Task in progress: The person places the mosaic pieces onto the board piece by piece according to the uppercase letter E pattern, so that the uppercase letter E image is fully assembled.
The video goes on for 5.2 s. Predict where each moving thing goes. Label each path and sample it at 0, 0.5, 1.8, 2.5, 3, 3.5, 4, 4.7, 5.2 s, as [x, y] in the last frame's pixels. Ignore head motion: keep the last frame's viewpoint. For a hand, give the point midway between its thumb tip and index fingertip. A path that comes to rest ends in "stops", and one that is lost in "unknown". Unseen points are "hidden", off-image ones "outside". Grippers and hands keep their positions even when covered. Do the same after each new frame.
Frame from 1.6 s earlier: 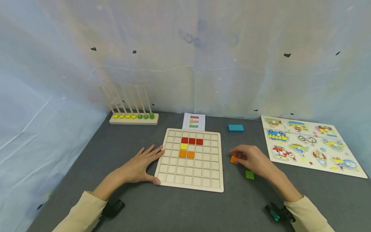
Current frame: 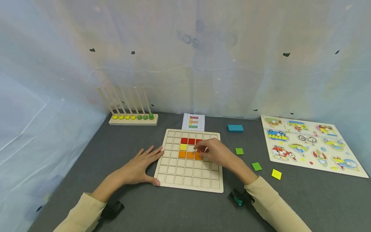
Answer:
yellow square tile: [277, 174] [277, 174] [276, 174] [274, 172] [254, 160] [222, 154] [205, 154] [185, 159] [181, 162]
right hand: [194, 154] [195, 155] [264, 168] [269, 167] [251, 156] [218, 151] [198, 151] [180, 156] [174, 159]

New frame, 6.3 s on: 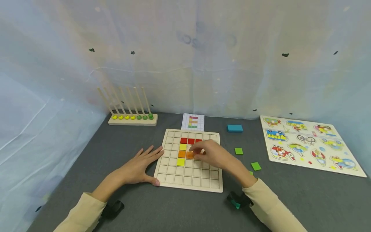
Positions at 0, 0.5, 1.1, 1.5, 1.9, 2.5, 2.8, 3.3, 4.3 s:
green square tile: [239, 151] [239, 151] [237, 151] [230, 151] [221, 153] [213, 156] [212, 155] [196, 160] [179, 169]
right hand: [190, 155] [229, 148] [232, 151] [224, 152] [215, 154] [207, 153] [205, 153] [189, 156] [173, 166]

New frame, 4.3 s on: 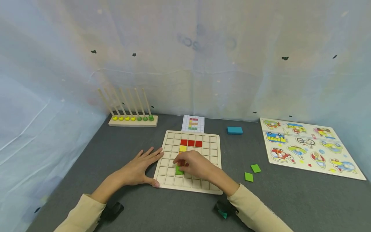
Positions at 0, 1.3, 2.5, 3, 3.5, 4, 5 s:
green square tile: [256, 168] hidden [249, 165] [235, 162] [214, 162] [194, 171] [188, 173]
right hand: [173, 168] [220, 165] [246, 163] [232, 158] [211, 159] [190, 167] [184, 170]

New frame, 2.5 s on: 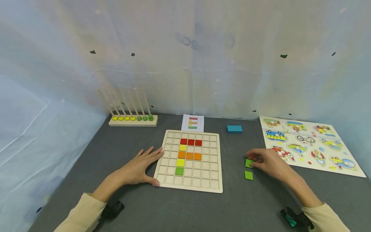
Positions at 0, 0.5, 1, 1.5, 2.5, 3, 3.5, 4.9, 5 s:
green square tile: [249, 163] [235, 160] [214, 161] [194, 170] [188, 172] stops
right hand: [246, 162] [232, 157] [210, 158] [190, 166] [183, 170] [199, 165] [232, 163] [242, 173] [239, 171]

